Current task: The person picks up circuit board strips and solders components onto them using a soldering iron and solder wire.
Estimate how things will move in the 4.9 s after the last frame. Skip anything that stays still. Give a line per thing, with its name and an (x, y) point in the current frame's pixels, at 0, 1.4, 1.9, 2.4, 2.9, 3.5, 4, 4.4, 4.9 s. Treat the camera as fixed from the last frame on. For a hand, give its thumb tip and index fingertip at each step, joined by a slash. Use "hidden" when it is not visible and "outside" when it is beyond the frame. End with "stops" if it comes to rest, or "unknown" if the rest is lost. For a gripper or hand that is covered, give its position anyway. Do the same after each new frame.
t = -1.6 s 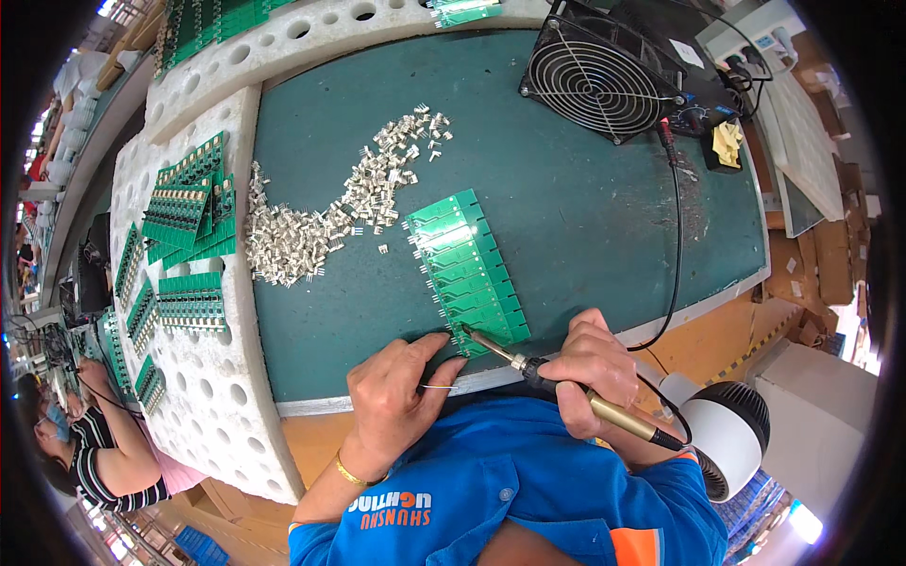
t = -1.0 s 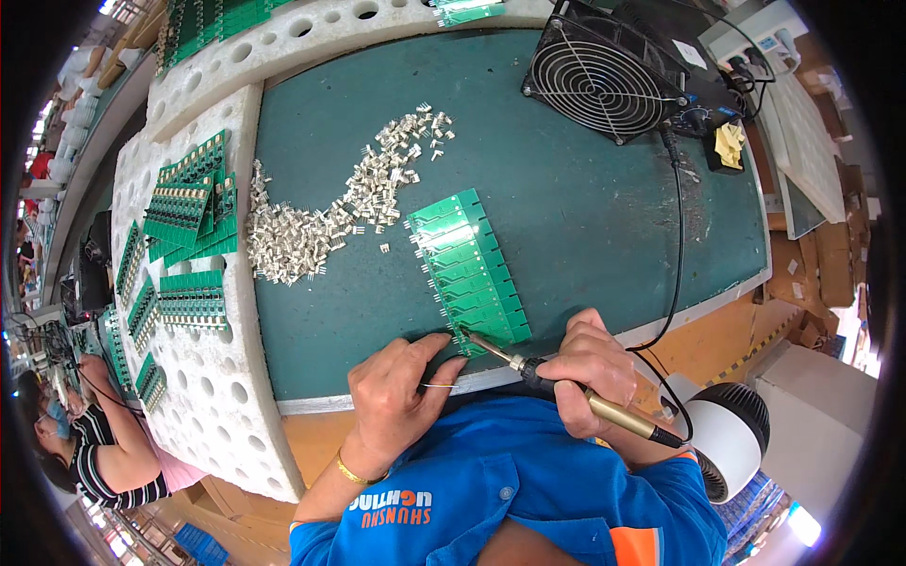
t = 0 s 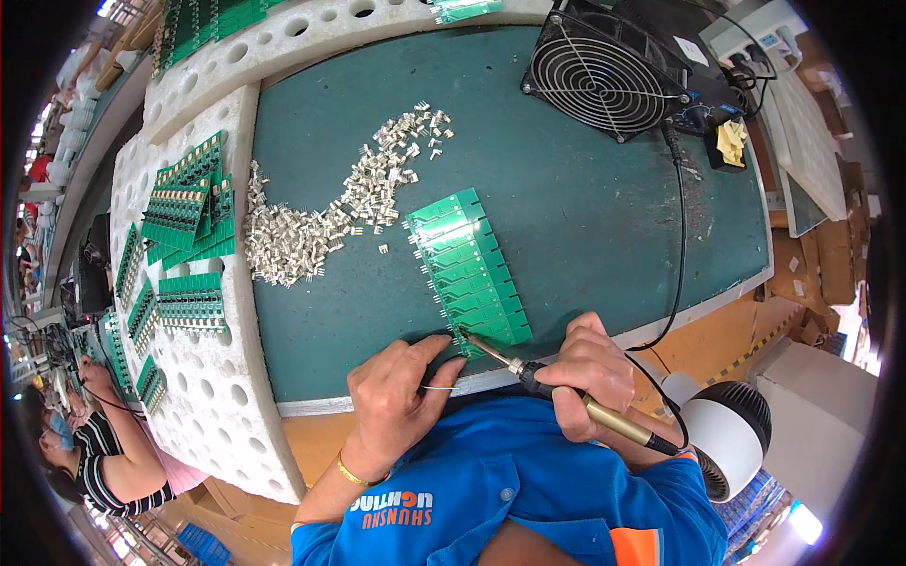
soldering iron with gold handle: (565, 392) (575, 396) (568, 395) (566, 394) (563, 394) (562, 396) (560, 399) (554, 406) (551, 409)
thin silver solder wire: (437, 388) (435, 353) (439, 352) (442, 351) (446, 349) stops
left hand: (457, 363)/(444, 340) (429, 359)/(415, 364) (439, 355)/(429, 358) (442, 355)/(432, 356) (443, 356)/(436, 358) stops
right hand: (544, 385)/(545, 375) (564, 392)/(560, 379) (553, 389)/(552, 377) (547, 386)/(547, 377) (544, 388)/(545, 380) (545, 391)/(544, 382) (545, 397)/(544, 385) (539, 407)/(538, 395) (535, 411)/(536, 396)

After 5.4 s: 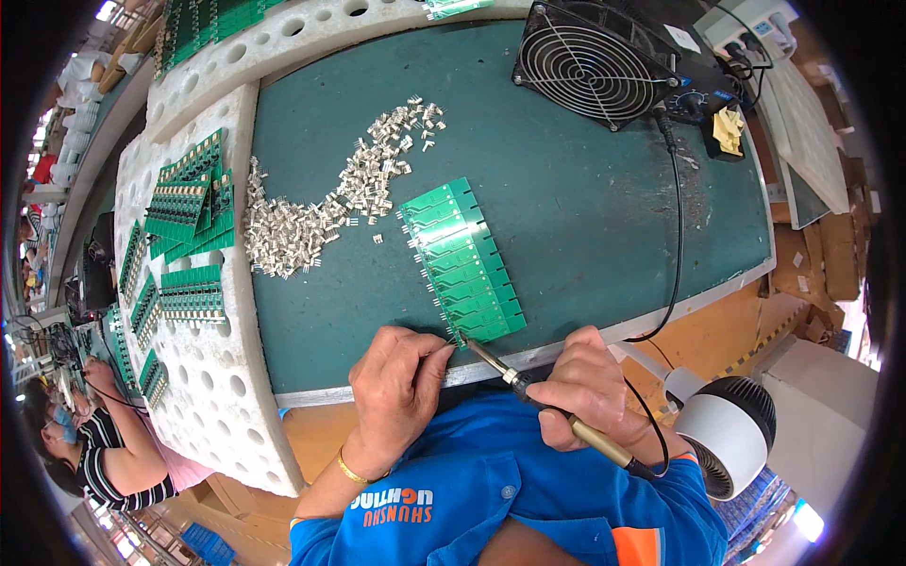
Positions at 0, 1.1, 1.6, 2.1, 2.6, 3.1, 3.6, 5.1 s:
soldering iron with gold handle: (546, 402) (560, 401) (567, 402) (561, 398) (559, 398) (559, 397) (559, 397) (559, 408)
thin silver solder wire: (450, 341) (455, 359) (449, 350) (448, 350) (448, 350) (453, 349) stops
right hand: (530, 406)/(531, 392) (548, 425)/(548, 388) (551, 394)/(552, 386) (545, 389)/(545, 385) (545, 387)/(543, 384) (545, 389)/(543, 384) (547, 392)/(543, 383) (546, 401)/(541, 394)

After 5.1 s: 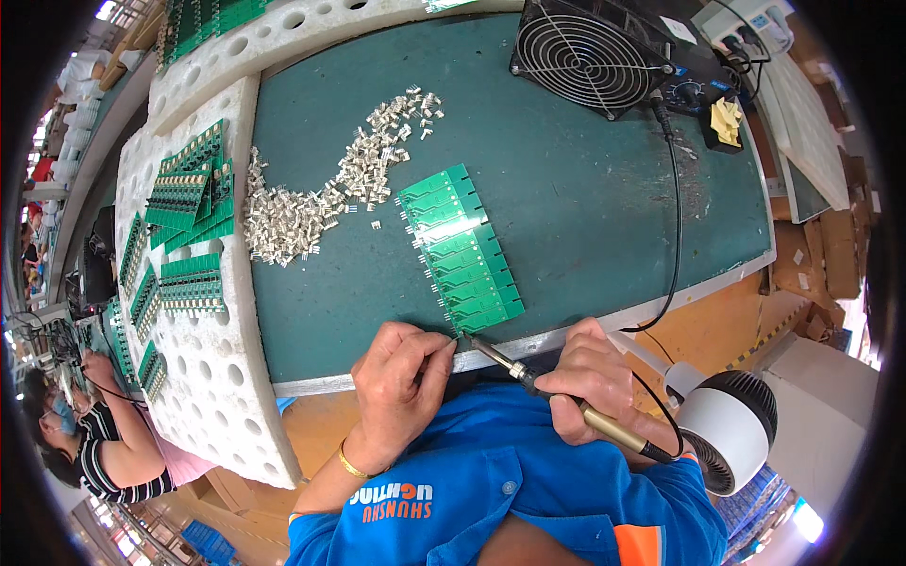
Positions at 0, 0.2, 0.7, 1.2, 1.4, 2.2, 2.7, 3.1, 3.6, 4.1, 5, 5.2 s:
soldering iron with gold handle: (558, 396) (558, 397) (558, 397) (565, 395) (565, 363) (541, 285) (539, 237) (499, 225) (503, 228) (501, 217) (504, 209) (510, 207)
green circuit board strip: (460, 248) (460, 248) (460, 248) (460, 248) (460, 248) (458, 245) (409, 215) (391, 193) (378, 192) (389, 199) stops
thin silver solder wire: (457, 338) (457, 339) (458, 337) (449, 335) (434, 331) (407, 336) hidden hidden hidden hidden hidden hidden
left hand: (445, 345)/(443, 341) (445, 344)/(442, 341) (446, 345)/(442, 341) (440, 343)/(434, 342) (433, 336)/(420, 338) (419, 318)/(410, 297) (364, 256)/(406, 260) (361, 244)/(398, 240) (344, 247)/(381, 264) (359, 252)/(395, 252) (371, 259)/(406, 249) (372, 259)/(404, 246)
right hand: (545, 389)/(540, 381) (545, 390)/(540, 382) (548, 390)/(543, 381) (557, 391)/(552, 381) (539, 399)/(545, 362) (515, 289)/(518, 273) (489, 261)/(507, 227) (453, 272)/(463, 212) (478, 250)/(477, 214) (453, 247)/(464, 206) (465, 235)/(468, 196) (470, 223)/(474, 197)

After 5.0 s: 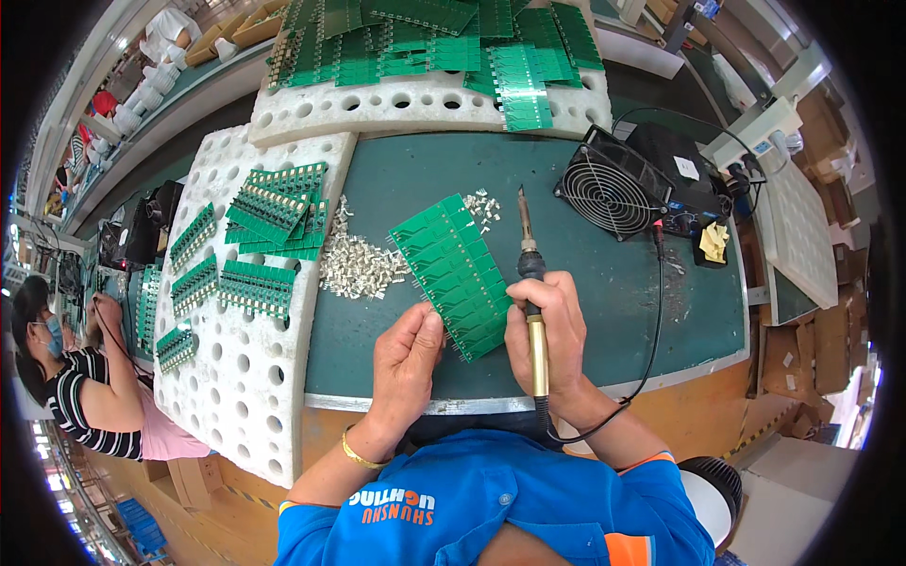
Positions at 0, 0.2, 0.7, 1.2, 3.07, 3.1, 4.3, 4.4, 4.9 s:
soldering iron with gold handle: (534, 297) (538, 297) (526, 295) (525, 297) (558, 303) (559, 301) (555, 305) (561, 317) (600, 426)
green circuit board strip: (454, 276) (455, 275) (464, 280) (467, 284) outside outside (348, 8) stops
left hand: (435, 312)/(457, 311) (434, 313)/(455, 309) (442, 319)/(458, 331) (445, 323)/(459, 333) (347, 11)/(353, 28) (354, 3)/(359, 20) (352, 47)/(387, 45) (458, 138)/(485, 130) (470, 494)/(425, 427)
right hand: (502, 310)/(514, 284) (508, 303)/(517, 285) (473, 330)/(507, 284) (480, 327)/(507, 286) (522, 315)/(543, 300) (524, 314)/(545, 299) (515, 329)/(528, 308) (518, 345)/(539, 322) (542, 453)/(600, 423)

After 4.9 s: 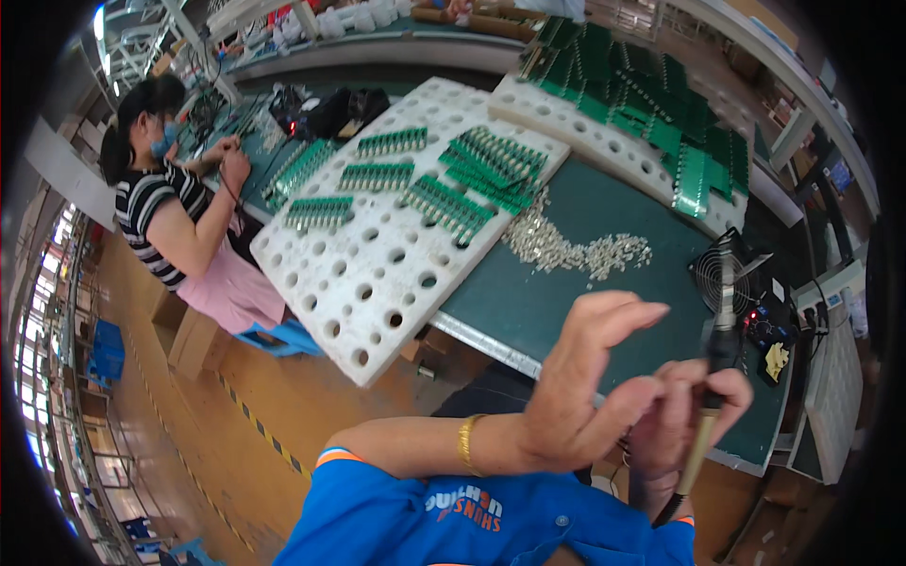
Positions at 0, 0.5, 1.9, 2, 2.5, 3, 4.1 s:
soldering iron with gold handle: (716, 375) (840, 426) (801, 413) (810, 368) (727, 358) (698, 362) (580, 346)
thin silver solder wire: hidden (582, 426) (551, 467) (557, 449) (540, 418) (568, 434) (534, 347)
left hand: (642, 384)/(645, 311) (438, 418)/(443, 418) (348, 475)/(353, 475) (294, 470)/(301, 470) unknown
right hand: (671, 392)/(715, 375) (837, 386)/(825, 398) (784, 366)/(787, 352) (797, 337)/(806, 321) (701, 348)/(727, 329) (665, 362)/(693, 347) (531, 362)/(562, 348)

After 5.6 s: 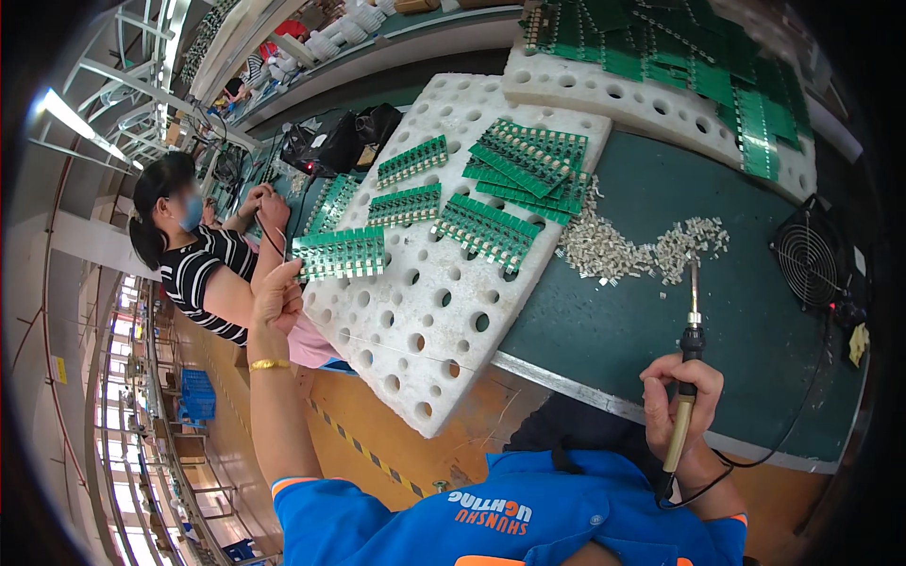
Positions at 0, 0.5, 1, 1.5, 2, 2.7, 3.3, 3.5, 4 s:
soldering iron with gold handle: (688, 371) (718, 373) (780, 436) (693, 453) (665, 432) (665, 423) (679, 424) (699, 414) (708, 417)
green circuit board strip: (340, 255) (600, 341) (719, 352) (673, 378) (657, 357) stops
thin silver solder wire: (273, 243) (518, 307) (631, 312) (655, 312) (642, 315) (640, 303) (654, 290) (648, 288) (638, 294)
left hand: (299, 258)/(291, 268) (546, 330)/(538, 333) (665, 332)/(659, 319) (687, 355)/(681, 347) (655, 356)/(656, 327) (652, 343)/(649, 310) (662, 324)/(663, 291) (652, 330)/(651, 295) (634, 346)/(636, 309)
right hand: (646, 381)/(676, 368) (668, 398)/(701, 361) (742, 419)/(758, 433) (677, 453)/(677, 465) (658, 445)/(656, 439) (656, 442)/(657, 433) (668, 440)/(670, 431) (683, 434)/(686, 420) (682, 433)/(695, 420)

